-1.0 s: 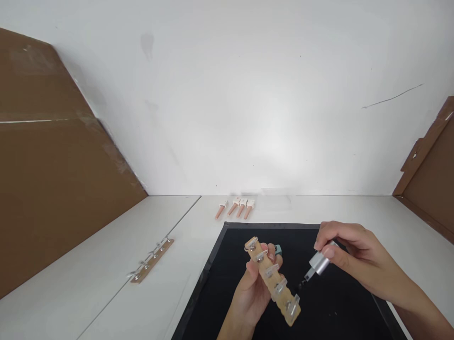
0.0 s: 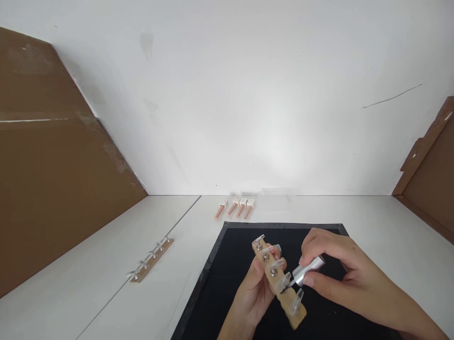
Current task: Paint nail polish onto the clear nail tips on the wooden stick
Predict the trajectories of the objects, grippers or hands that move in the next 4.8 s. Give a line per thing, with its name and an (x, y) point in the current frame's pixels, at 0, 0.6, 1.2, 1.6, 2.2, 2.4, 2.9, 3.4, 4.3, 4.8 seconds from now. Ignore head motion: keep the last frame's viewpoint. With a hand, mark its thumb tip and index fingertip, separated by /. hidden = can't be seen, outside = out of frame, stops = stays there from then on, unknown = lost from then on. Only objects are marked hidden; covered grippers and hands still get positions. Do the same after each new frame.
wooden stick with clear nail tips: (279, 282) (279, 284) (275, 287) (273, 290) (276, 285) (277, 285) (274, 289) stops
nail polish brush with silver cap: (304, 271) (301, 270) (303, 264) (305, 262) (300, 272) (300, 271) (304, 265) (308, 258) (305, 272) (307, 269)
left hand: (257, 258)/(272, 251) (256, 257)/(272, 253) (252, 261)/(269, 254) (249, 263)/(268, 257) (252, 259)/(270, 253) (252, 260)/(270, 253) (250, 263)/(268, 255) (248, 266)/(266, 260) (251, 268)/(268, 258) (248, 270)/(264, 260)
right hand: (304, 274)/(304, 278) (300, 272)/(302, 277) (303, 264)/(305, 269) (303, 262)/(306, 264) (296, 273)/(301, 275) (296, 275)/(301, 278) (300, 262)/(306, 266) (305, 258)/(312, 262) (302, 270)/(305, 275) (305, 266)/(310, 272)

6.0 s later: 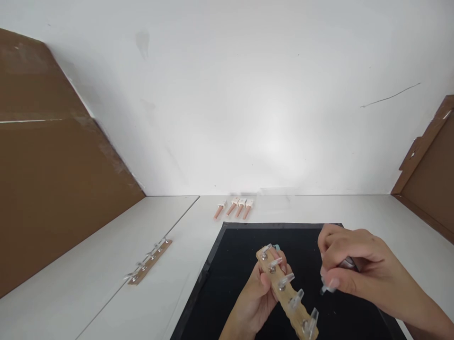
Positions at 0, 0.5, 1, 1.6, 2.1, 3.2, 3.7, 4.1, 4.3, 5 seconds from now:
nail polish brush with silver cap: (336, 275) (318, 283) (318, 283) (316, 281) (318, 279) (319, 274) (322, 273) (321, 279) (318, 275) (320, 265)
left hand: (264, 275)/(279, 265) (264, 271)/(279, 263) (264, 262)/(283, 259) (264, 263)/(282, 260) (263, 262)/(281, 261) (260, 261)/(279, 262) (260, 262)/(279, 261) (260, 261)/(278, 260) (261, 261)/(279, 261) (258, 266)/(277, 262)
right hand: (316, 276)/(327, 295) (315, 289)/(309, 288) (313, 280)/(319, 292) (310, 282)/(314, 287) (316, 277)/(319, 288) (317, 273)/(316, 283) (319, 271)/(316, 278) (318, 275)/(319, 285) (315, 271)/(316, 282) (315, 258)/(297, 263)

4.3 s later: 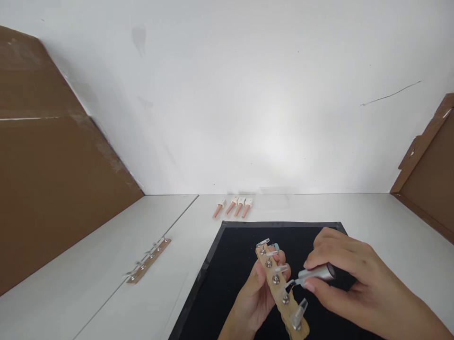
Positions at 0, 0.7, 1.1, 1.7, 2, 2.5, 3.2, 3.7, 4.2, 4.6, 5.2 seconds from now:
nail polish brush with silver cap: (312, 277) (314, 267) (307, 267) (307, 267) (305, 266) (305, 268) (304, 291) (308, 286) (304, 295) (304, 294) (310, 285)
left hand: (259, 262)/(277, 262) (256, 267)/(275, 263) (257, 266)/(275, 266) (259, 266)/(275, 266) (258, 267)/(275, 265) (259, 265)/(276, 265) (260, 284)/(276, 265) stops
right hand: (310, 272)/(310, 283) (310, 261)/(293, 266) (308, 268)/(293, 276) (313, 273)/(309, 276) (314, 268)/(307, 276) (316, 269)/(302, 263) (320, 286)/(303, 289) (319, 280)/(306, 286) (312, 287)/(304, 297) (312, 286)/(307, 298) (318, 279)/(308, 283)

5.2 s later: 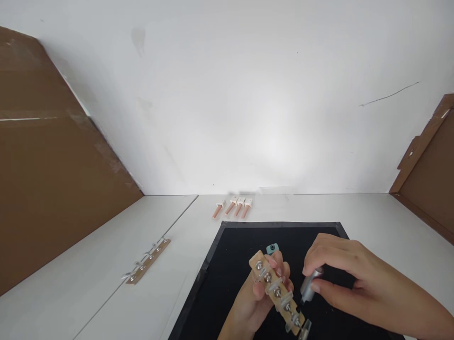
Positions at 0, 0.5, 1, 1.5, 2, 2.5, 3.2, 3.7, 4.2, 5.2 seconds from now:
wooden stick with clear nail tips: (279, 294) (277, 292) (278, 286) (278, 284) (279, 286) (282, 287) stops
nail polish brush with silver cap: (309, 286) (308, 286) (296, 284) (302, 269) (303, 267) (299, 273) (305, 266) (300, 273) stops
left hand: (259, 286)/(273, 269) (254, 283)/(272, 266) (257, 260)/(276, 256) (258, 260)/(272, 253) (257, 261)/(273, 254) (259, 261)/(276, 255) (256, 265)/(274, 260) (257, 263)/(275, 257) (254, 264)/(274, 258) (258, 264)/(274, 259)
right hand: (317, 280)/(307, 284) (318, 281)/(308, 285) (309, 280)/(304, 290) (315, 268)/(306, 271) (314, 268)/(304, 268) (312, 272)/(302, 272) (316, 263)/(306, 269) (311, 270)/(302, 268) stops

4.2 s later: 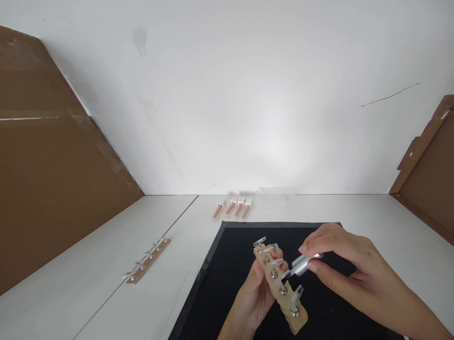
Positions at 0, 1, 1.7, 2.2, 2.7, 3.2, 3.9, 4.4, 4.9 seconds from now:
nail polish brush with silver cap: (302, 264) (301, 268) (307, 262) (304, 269) (303, 266) (307, 260) (302, 271) (309, 261) (320, 242)
left hand: (255, 260)/(274, 255) (258, 261)/(275, 256) (257, 264)/(273, 261) (258, 262)/(275, 260) (256, 260)/(276, 257) (254, 264)/(274, 262) (255, 261)/(273, 255) (253, 270)/(272, 264) (280, 304)/(268, 283)
right hand: (312, 263)/(305, 265) (311, 266)/(302, 265) (313, 258)/(307, 263) (313, 264)/(304, 265) (312, 263)/(306, 268) (316, 257)/(308, 261) (311, 267)/(305, 274) (320, 257)/(309, 260) (324, 240)/(319, 228)

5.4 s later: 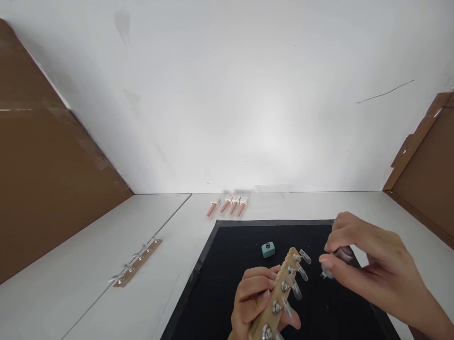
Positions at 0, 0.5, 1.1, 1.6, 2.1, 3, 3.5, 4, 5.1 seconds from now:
wooden stick with clear nail tips: (279, 295) (299, 296) (303, 304) (304, 303) (303, 305) (302, 312) stops
nail polish brush with silver cap: (336, 262) (336, 257) (336, 253) (336, 254) (333, 253) (331, 249) (336, 265) (332, 275) (351, 246)
left hand: (298, 321)/(269, 296) (312, 319)/(290, 291) (309, 330)/(293, 304) (313, 337)/(295, 298) (309, 333)/(293, 302) outside/(293, 310) (284, 335)/(282, 289) (277, 310)/(285, 289) (284, 302)/(290, 284)
right hand: (323, 249)/(334, 263) (320, 251)/(342, 268) (318, 246)/(336, 263) (319, 250)/(338, 265) (317, 248)/(332, 263) (320, 242)/(332, 258) (323, 241)/(339, 258) (317, 247)/(332, 266) (347, 228)/(356, 246)

